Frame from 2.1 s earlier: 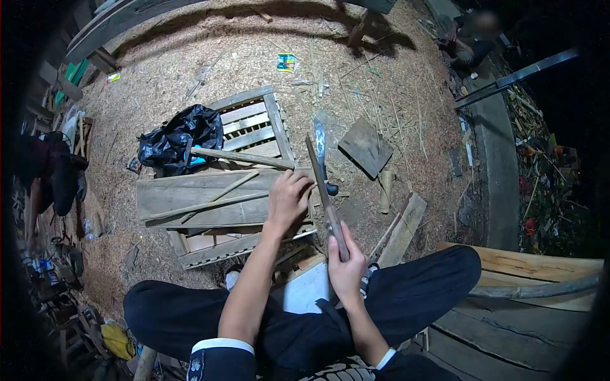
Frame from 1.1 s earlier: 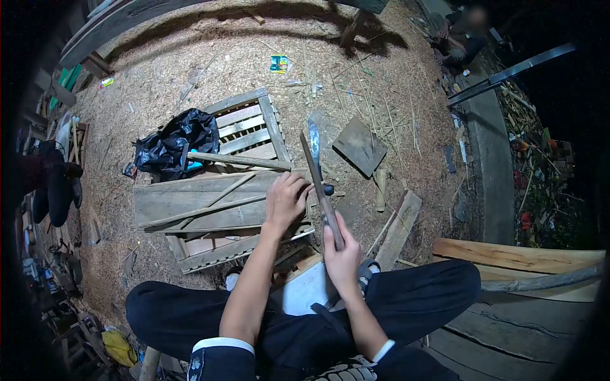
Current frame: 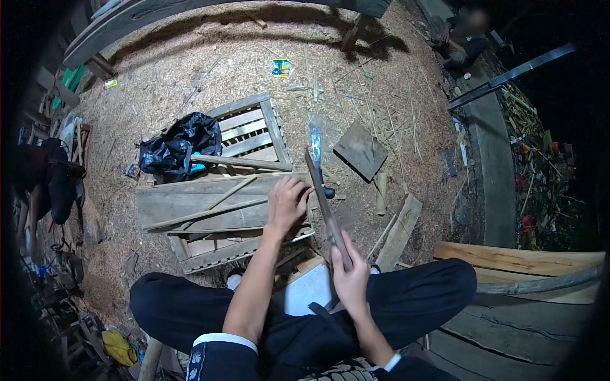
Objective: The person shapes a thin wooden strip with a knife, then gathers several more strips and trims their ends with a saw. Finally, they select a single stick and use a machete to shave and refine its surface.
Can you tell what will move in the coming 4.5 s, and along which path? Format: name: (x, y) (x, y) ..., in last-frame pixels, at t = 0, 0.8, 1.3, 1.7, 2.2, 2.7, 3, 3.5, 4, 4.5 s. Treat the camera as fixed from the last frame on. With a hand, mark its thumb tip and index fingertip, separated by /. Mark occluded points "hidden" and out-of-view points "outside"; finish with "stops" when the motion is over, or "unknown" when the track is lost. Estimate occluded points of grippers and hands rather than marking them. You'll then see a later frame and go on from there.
right hand: (335, 243)/(343, 225) (330, 235)/(338, 219) (330, 238)/(339, 223) (328, 230)/(336, 214) (332, 243)/(341, 227) (333, 246)/(341, 229) (331, 239)/(338, 224) (330, 237)/(337, 221) (332, 249)/(341, 232) (328, 229)/(338, 215)

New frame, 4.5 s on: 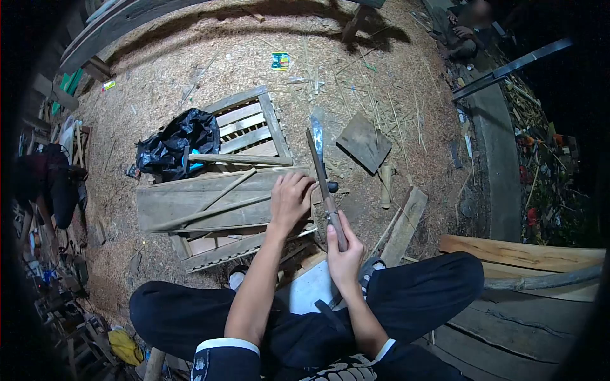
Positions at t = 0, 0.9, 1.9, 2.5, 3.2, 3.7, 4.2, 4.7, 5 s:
hand saw with brown handle: (323, 183) (336, 156) (331, 159) (339, 160) (330, 165) (324, 176) (321, 180) (325, 194) (324, 189)
right hand: (330, 225)/(341, 210) (328, 190)/(328, 182) (327, 180)/(327, 179) (336, 184)/(337, 179) (338, 204)/(355, 187) (333, 219)/(338, 207) (334, 222)/(337, 210) (340, 236)/(343, 224) (337, 228)/(340, 218)

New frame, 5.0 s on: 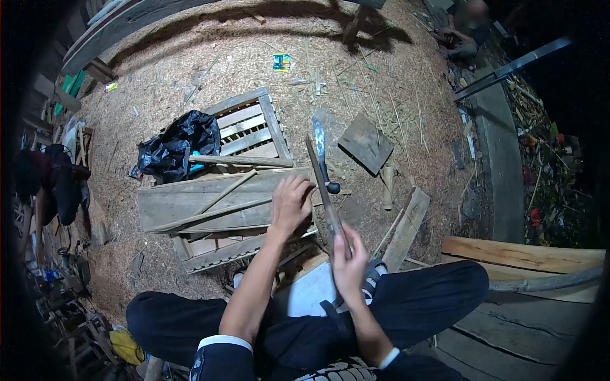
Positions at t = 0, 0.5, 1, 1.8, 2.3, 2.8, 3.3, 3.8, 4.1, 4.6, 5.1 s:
hand saw with brown handle: (323, 190) (326, 204) (324, 197) (317, 196) (276, 154) (261, 156) stops
thin bamboo strip: (238, 207) (239, 208) (240, 211) (227, 214) (179, 236) (195, 224) (220, 230) (211, 243) (211, 236) (206, 236) (192, 211)
left hand: (313, 189)/(311, 185) (314, 188)/(312, 184) (313, 185)/(310, 181) (293, 183)/(298, 169) (245, 206)/(239, 200) (272, 220)/(265, 210) (321, 242)/(324, 227) (308, 241)/(314, 224) (290, 242)/(298, 225) (289, 227)/(295, 214) (269, 223)/(278, 202)
right hand: (337, 230)/(339, 219) (341, 249)/(344, 237) (342, 243)/(344, 232) (347, 260)/(350, 243) (285, 198)/(292, 179) (305, 211)/(305, 181) (344, 237)/(353, 225) (333, 237)/(328, 221) (324, 237)/(323, 220) (329, 219)/(321, 213) (302, 217)/(298, 204)

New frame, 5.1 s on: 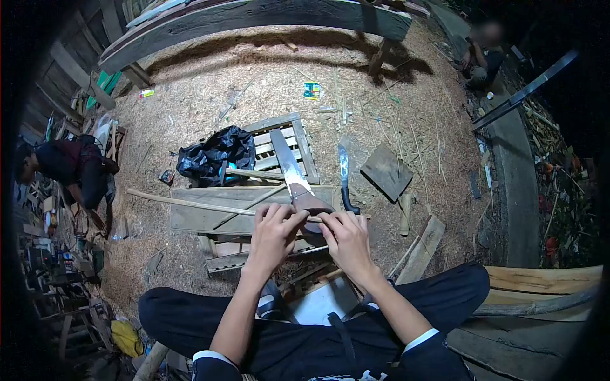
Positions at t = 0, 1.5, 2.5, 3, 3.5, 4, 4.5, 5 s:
thin bamboo strip: (229, 210) (248, 188) (243, 187) (239, 188) (223, 223) hidden hidden hidden
left hand: (295, 228)/(306, 210) (281, 202)/(281, 181) (277, 199)/(277, 181) (277, 200)/(276, 181) (208, 291)/(198, 278) (219, 379)/(208, 378) (246, 376)/(235, 378) (247, 366)/(234, 368)
right hand: (325, 225)/(323, 213) (299, 195)/(307, 193) (300, 199)/(297, 185) (291, 198)/(291, 185) (250, 236)/(245, 220) (210, 372)/(195, 373) (228, 376)/(217, 377) (237, 359)/(226, 360)

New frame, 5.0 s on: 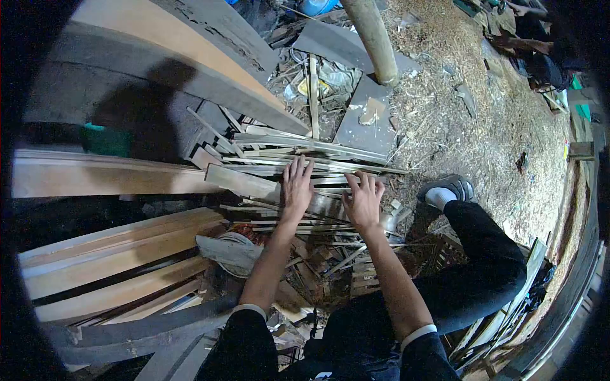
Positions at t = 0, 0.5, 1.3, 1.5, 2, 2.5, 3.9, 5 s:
bundle of bamboo strips: (324, 171) (329, 171) (332, 185) (328, 194) (331, 185) (395, 153) (471, 359) (448, 372)
left hand: (309, 180)/(311, 157) (314, 173)/(320, 150) (319, 185)/(320, 167) (313, 194)/(318, 179) (316, 184)/(322, 171) (376, 159)/(390, 137) (482, 374)/(482, 378) outside
right hand: (346, 192)/(348, 170) (355, 196)/(359, 174) (359, 204)/(363, 181) (359, 211)/(357, 186) (364, 196)/(358, 175) (441, 164)/(439, 144) outside outside

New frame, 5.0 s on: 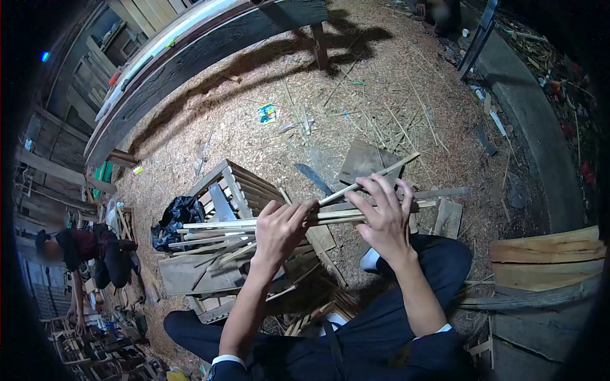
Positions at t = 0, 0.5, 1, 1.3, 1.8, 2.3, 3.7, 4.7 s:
bundle of bamboo strips: (319, 217) (304, 206) (291, 185) (273, 190) (295, 193) (299, 197) (303, 199) (307, 200)
left hand: (304, 213)/(310, 199) (323, 212)/(328, 195) (312, 208)/(245, 193) (297, 200)/(287, 186) (311, 210)/(295, 190) (313, 222)/(297, 203) (312, 230)/(311, 219) (314, 224)/(314, 215)
right hand: (361, 217)/(353, 194) (367, 221)/(365, 200) (353, 215)/(354, 192) (313, 231)/(316, 206) (336, 224)/(339, 220) (334, 214)/(339, 203) (319, 209)/(328, 203) (327, 204)/(331, 201)

